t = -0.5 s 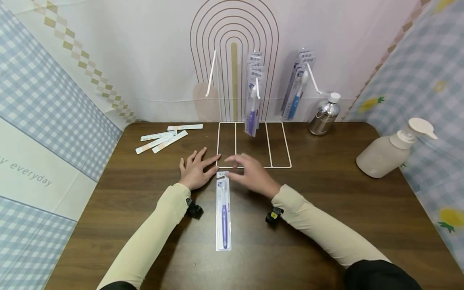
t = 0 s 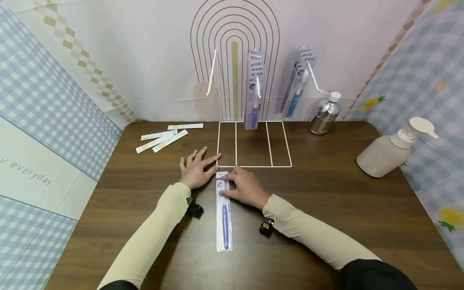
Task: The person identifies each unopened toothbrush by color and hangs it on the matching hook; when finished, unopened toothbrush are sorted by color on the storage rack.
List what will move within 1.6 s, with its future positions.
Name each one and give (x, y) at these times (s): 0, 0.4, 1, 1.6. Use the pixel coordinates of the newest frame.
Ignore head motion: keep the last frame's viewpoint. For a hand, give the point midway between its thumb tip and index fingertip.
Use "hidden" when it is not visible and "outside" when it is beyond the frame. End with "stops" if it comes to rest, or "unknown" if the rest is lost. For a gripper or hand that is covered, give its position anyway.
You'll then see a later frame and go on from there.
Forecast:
packaged purple toothbrush: (224, 212) (231, 213) (254, 145) (255, 124)
right hand: (222, 186) (223, 186) (252, 130) (255, 109)

